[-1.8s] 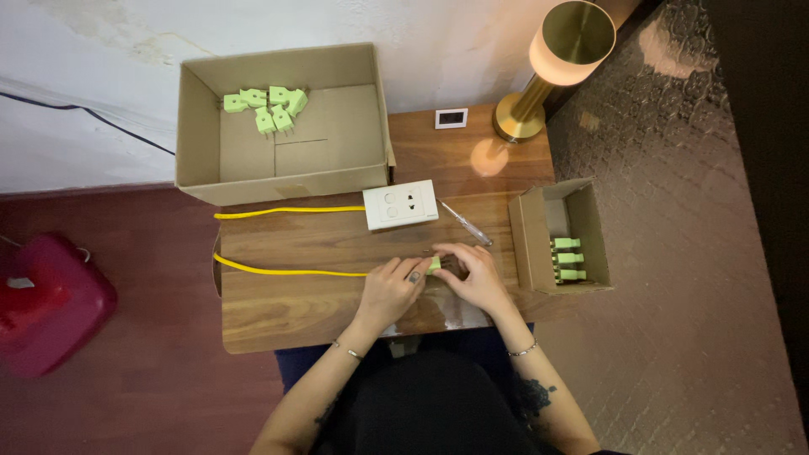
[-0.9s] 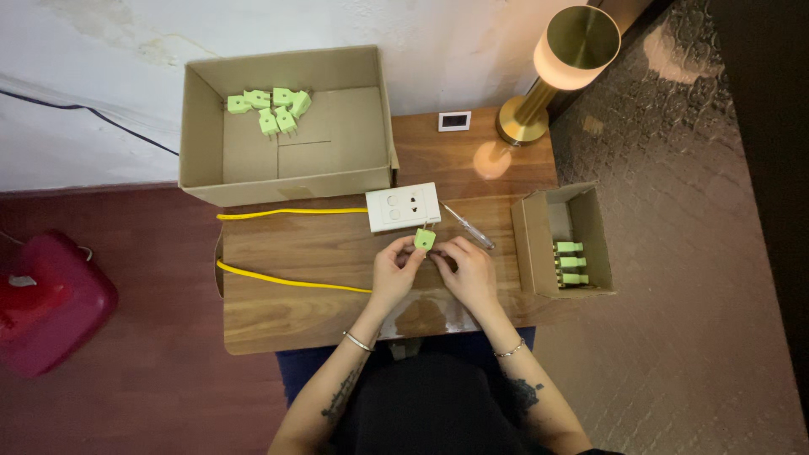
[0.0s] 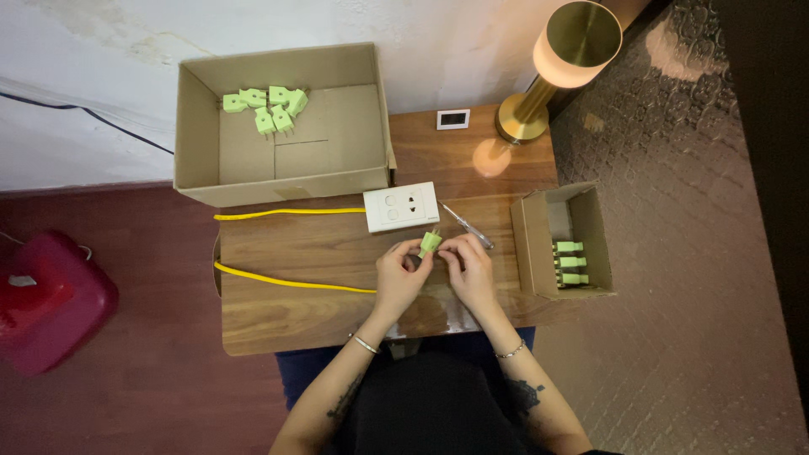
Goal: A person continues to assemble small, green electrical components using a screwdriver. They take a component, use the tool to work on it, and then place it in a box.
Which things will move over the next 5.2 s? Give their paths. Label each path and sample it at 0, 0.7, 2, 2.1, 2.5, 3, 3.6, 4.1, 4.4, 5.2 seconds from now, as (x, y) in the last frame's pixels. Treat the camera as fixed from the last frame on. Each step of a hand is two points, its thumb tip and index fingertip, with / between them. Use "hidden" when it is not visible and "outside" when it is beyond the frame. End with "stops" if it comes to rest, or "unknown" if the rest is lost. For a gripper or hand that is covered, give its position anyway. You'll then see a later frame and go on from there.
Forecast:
clear-handled screwdriver: (469, 227) (469, 227) (479, 245) (478, 250) (462, 266) stops
right hand: (440, 249)/(440, 249) (436, 251)/(443, 251) (483, 254)/(486, 247) (483, 260)/(486, 252) (467, 276)/(469, 269) (466, 275)/(468, 269) (463, 272)/(468, 263) (465, 271)/(469, 262) (458, 270)/(461, 258) (463, 265)/(470, 256)

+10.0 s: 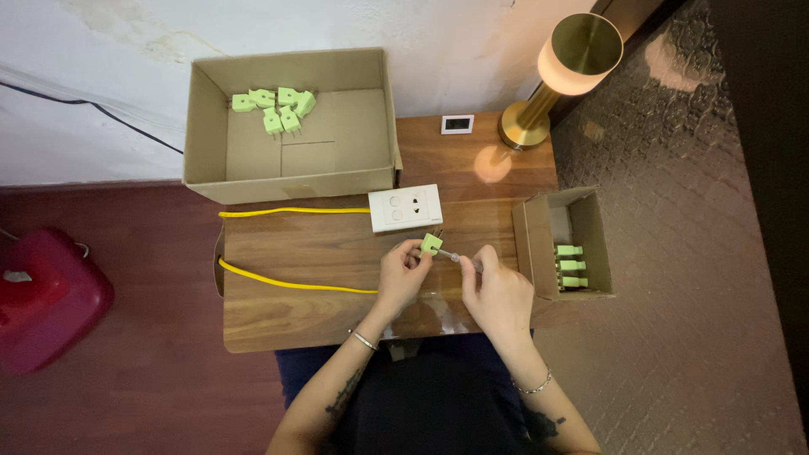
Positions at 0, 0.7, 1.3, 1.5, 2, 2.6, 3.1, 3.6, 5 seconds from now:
light green electrical plug: (431, 244) (430, 244) (432, 244) (431, 244) (431, 245) (431, 245) (432, 246) (432, 247) (430, 204)
clear-handled screwdriver: (461, 259) (462, 261) (463, 260) (463, 262) (461, 265) (461, 262) (470, 263) (477, 233) (476, 229)
yellow cable: (306, 286) (307, 287) (307, 287) (307, 287) (307, 287) (307, 288) (307, 287) (305, 288) (315, 241)
right hand: (463, 262)/(477, 269) (462, 270)/(466, 266) (464, 269)/(474, 258) (463, 272)/(468, 265) (457, 269)/(467, 268) (458, 264)/(467, 267) (474, 268)/(479, 266) (477, 244)/(486, 244) (422, 211)/(426, 197)

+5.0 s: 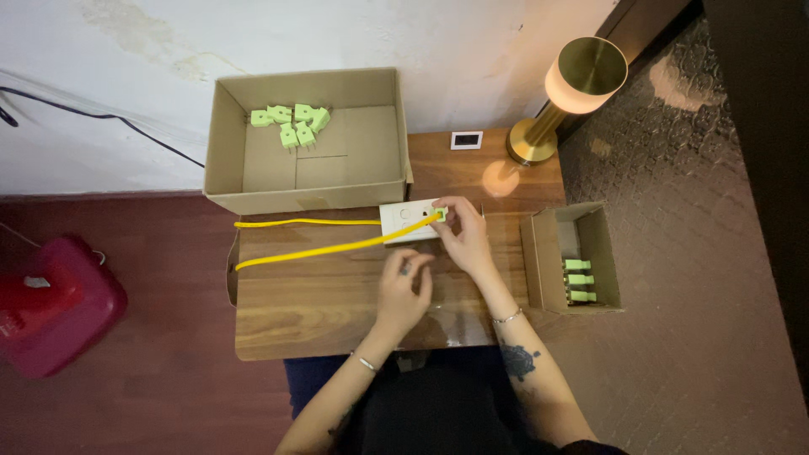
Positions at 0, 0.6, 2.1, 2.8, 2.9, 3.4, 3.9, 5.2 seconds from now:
light green electrical plug: (441, 215) (427, 213) (426, 209) (430, 212) stops
yellow cable: (329, 250) (326, 239) (324, 234) (327, 234) stops
left hand: (424, 269)/(431, 259) (416, 233)/(400, 211) (413, 229)/(404, 210) (408, 225)/(404, 217) (409, 227)/(404, 217) (405, 224)/(405, 215) stops
right hand: (434, 222)/(437, 209) (420, 222)/(426, 208) (418, 217)/(426, 203) (422, 221)/(431, 206) stops

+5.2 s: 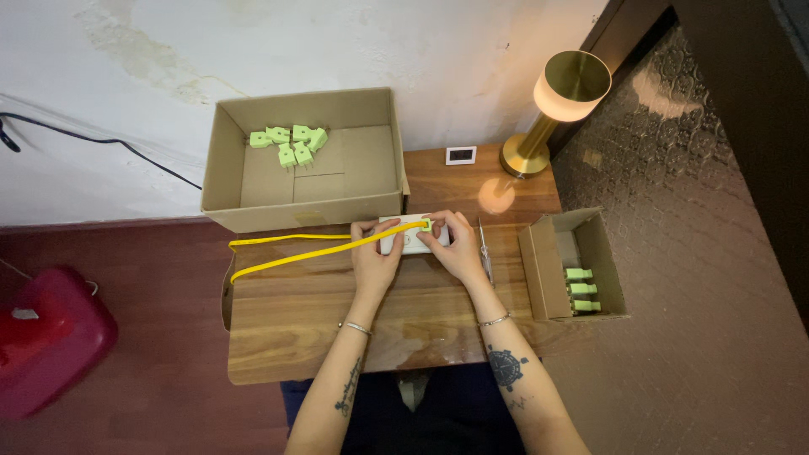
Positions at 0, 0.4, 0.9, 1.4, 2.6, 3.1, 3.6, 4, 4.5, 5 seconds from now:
left hand: (402, 234)/(397, 221) (403, 236)/(398, 221) (419, 244)/(403, 222) stops

